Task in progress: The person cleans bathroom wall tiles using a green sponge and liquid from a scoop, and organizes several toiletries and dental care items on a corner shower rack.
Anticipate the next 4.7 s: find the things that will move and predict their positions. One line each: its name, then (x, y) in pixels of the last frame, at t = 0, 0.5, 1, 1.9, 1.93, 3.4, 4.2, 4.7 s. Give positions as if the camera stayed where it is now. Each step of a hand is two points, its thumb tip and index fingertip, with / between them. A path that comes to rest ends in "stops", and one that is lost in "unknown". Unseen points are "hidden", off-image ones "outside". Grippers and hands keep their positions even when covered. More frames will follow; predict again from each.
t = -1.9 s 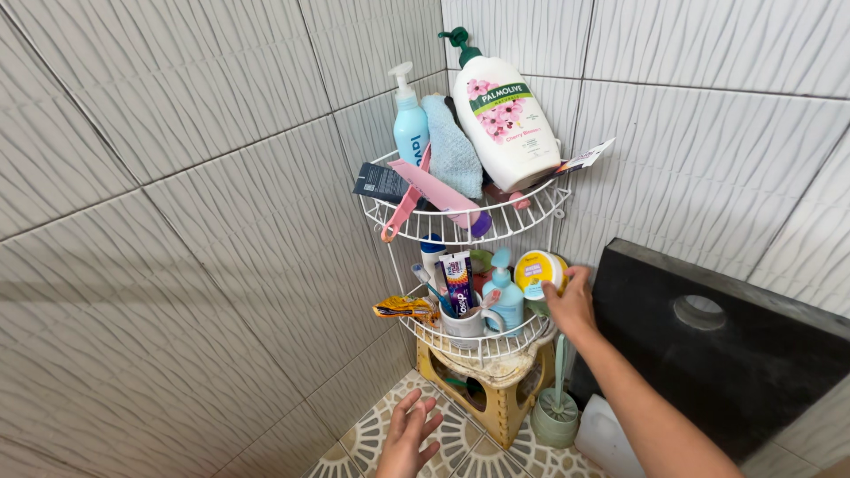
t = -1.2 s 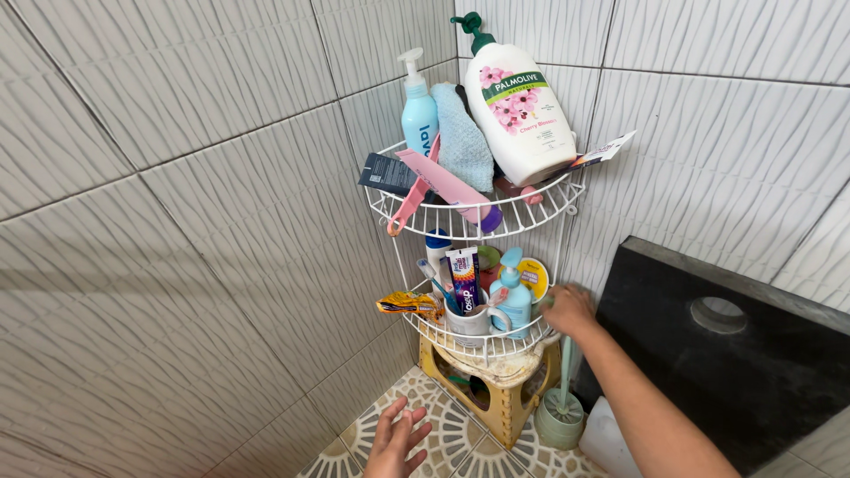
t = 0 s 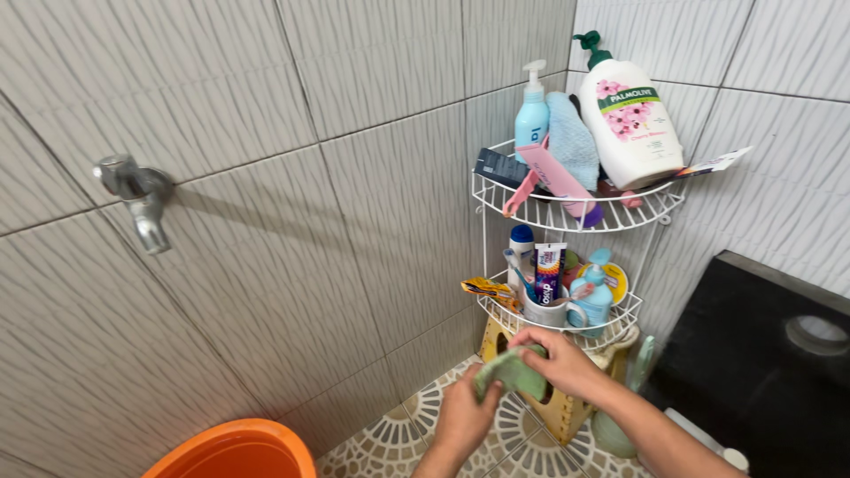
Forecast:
green sponge cloth: (513, 373) (447, 386) (438, 393) (453, 460) (448, 465) outside outside outside
orange detergent pouch: (490, 289) (493, 275) (481, 268) (370, 366) (366, 367) outside outside outside
left hand: (501, 383)/(491, 372) (431, 390)/(426, 386) (433, 378)/(430, 375) (441, 399)/(448, 378) (440, 401)/(447, 380) outside outside outside
right hand: (520, 352)/(513, 346) (501, 309)/(499, 292) (504, 284)/(497, 266) (437, 349)/(390, 356) (435, 349)/(389, 355) outside outside outside

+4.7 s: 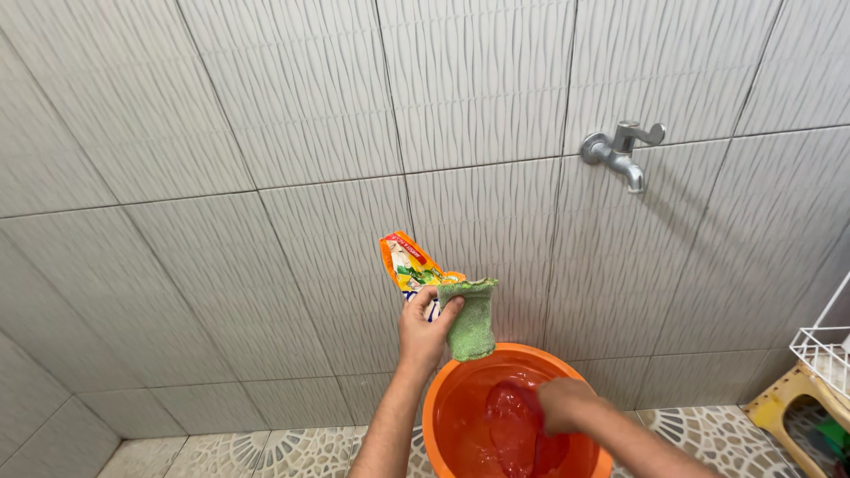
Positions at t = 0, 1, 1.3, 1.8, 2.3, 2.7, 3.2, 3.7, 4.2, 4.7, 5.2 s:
green sponge cloth: (470, 320) (308, 222) (133, 202) outside outside outside outside outside outside outside outside
orange detergent pouch: (413, 271) (223, 196) (10, 174) outside outside outside outside outside outside outside outside
translucent pink water scoop: (515, 418) (442, 265) (324, 208) (125, 147) (68, 142) outside outside outside outside (2, 132) outside
left hand: (460, 301)/(451, 294) (287, 206)/(282, 207) (103, 185)/(102, 190) outside outside outside outside outside outside outside outside
right hand: (553, 427)/(554, 412) (506, 287)/(520, 294) (386, 211)/(401, 220) (196, 131)/(216, 145) (120, 103)/(143, 118) outside outside outside outside outside outside

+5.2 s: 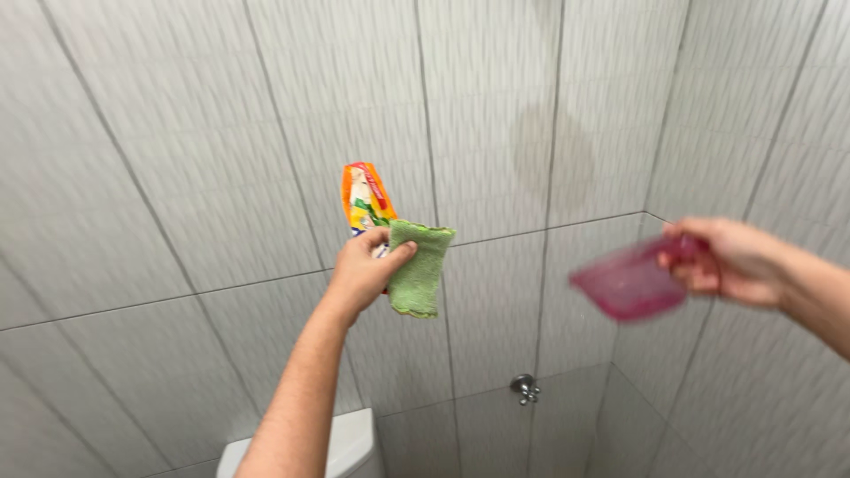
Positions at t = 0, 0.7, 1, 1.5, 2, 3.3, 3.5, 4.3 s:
green sponge cloth: (417, 268) (400, 274) (419, 293) (546, 409) outside outside outside outside
orange detergent pouch: (368, 202) (340, 202) (353, 215) (458, 283) (496, 334) outside outside outside
translucent pink water scoop: (630, 281) (628, 212) (635, 237) (761, 331) outside outside outside outside
left hand: (412, 245)/(409, 240) (392, 251)/(387, 247) (411, 269)/(402, 261) (539, 377)/(517, 352) (592, 475)/(565, 421) outside outside outside
right hand: (680, 229)/(671, 246) (588, 237)/(604, 251) (636, 249)/(653, 269) outside outside outside outside outside

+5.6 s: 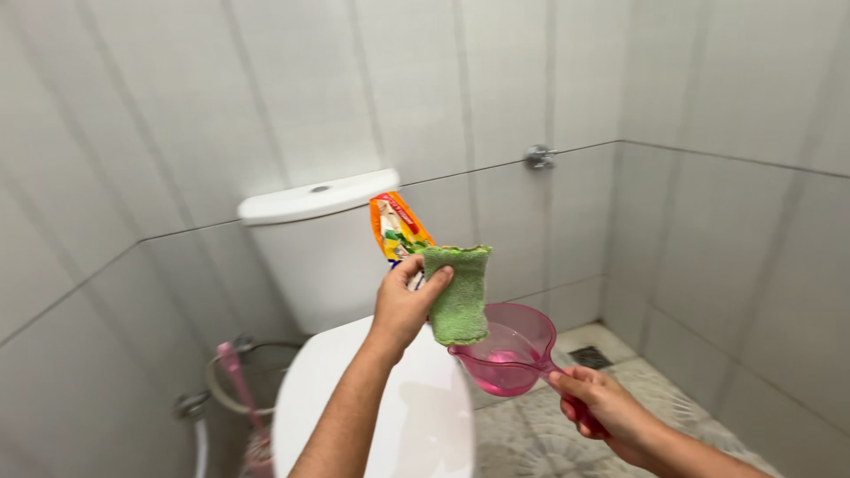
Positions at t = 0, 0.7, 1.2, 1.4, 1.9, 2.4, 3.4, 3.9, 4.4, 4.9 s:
green sponge cloth: (458, 295) (382, 309) (440, 289) (418, 328) (419, 326) (489, 262) (517, 271) stops
orange detergent pouch: (400, 234) (332, 257) (347, 259) (345, 268) (372, 272) (455, 252) (503, 257) (509, 249) stops
translucent pink water scoop: (506, 349) (419, 316) stops
left hand: (448, 271)/(448, 267) (372, 288)/(372, 284) (393, 278)/(384, 276) (385, 297)/(378, 293) (408, 285)/(337, 253) (462, 278)/(443, 268) (492, 261)/(491, 244) (508, 248)/(491, 246) (503, 247)/(489, 250) (493, 254)/(486, 251)
right hand: (555, 373)/(564, 390) (450, 325)/(456, 324) (434, 269)/(440, 260) (411, 326)/(418, 315) (422, 325)/(414, 311) (493, 234)/(470, 246) (530, 232)/(499, 246) stops

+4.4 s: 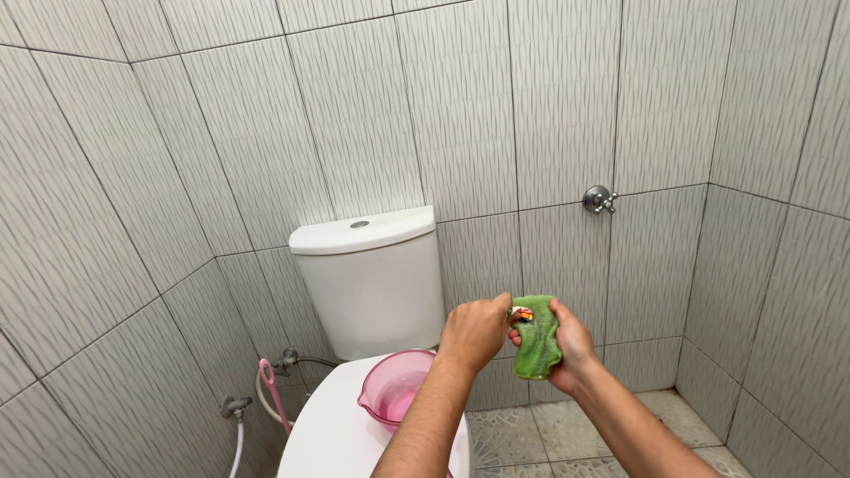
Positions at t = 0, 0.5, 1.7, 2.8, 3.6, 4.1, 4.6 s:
green sponge cloth: (537, 337) (534, 338) (551, 320) (416, 373) (507, 321) (610, 245) (625, 84)
orange detergent pouch: (519, 315) (518, 314) (358, 412) (352, 448) hidden hidden hidden
left hand: (514, 313)/(498, 315) (504, 319)/(495, 315) (361, 415)/(346, 416) (435, 412)/(430, 460) (445, 346)/(437, 355) (519, 262)/(508, 265) (531, 105)/(521, 120)
right hand: (554, 300)/(517, 313) (553, 302)/(516, 312) (553, 288)/(545, 302) (418, 382)/(427, 376) (505, 300)/(501, 315) (612, 234)/(612, 238) (623, 67)/(616, 79)

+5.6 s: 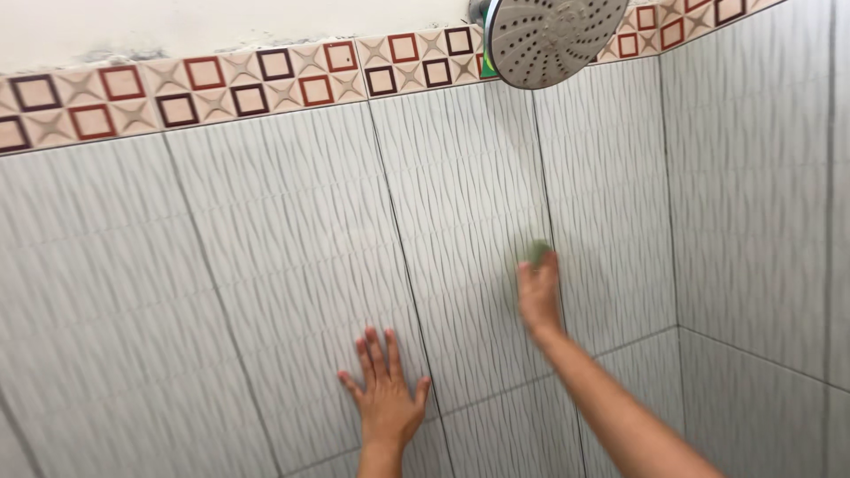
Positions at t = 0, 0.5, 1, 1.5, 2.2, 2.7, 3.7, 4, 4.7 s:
green sponge cloth: (535, 258) (567, 208) (552, 263) (401, 317) (434, 316) (396, 314) (308, 284) (398, 367) (480, 343)
left hand: (426, 381)/(385, 335) (427, 362)/(395, 326) (423, 365)/(402, 331) (404, 375)/(394, 350) (366, 409)/(281, 355) (362, 412)/(284, 354) (297, 376)/(252, 347) (305, 383)/(267, 350) (414, 343)/(397, 305)
right hand: (521, 265)/(542, 250) (551, 223)/(572, 189) (553, 272)/(552, 247) (407, 333)/(375, 324) (445, 322)/(408, 313) (396, 328)/(370, 306) (299, 308)/(278, 279) (402, 373)/(371, 370) (479, 364)/(460, 346)

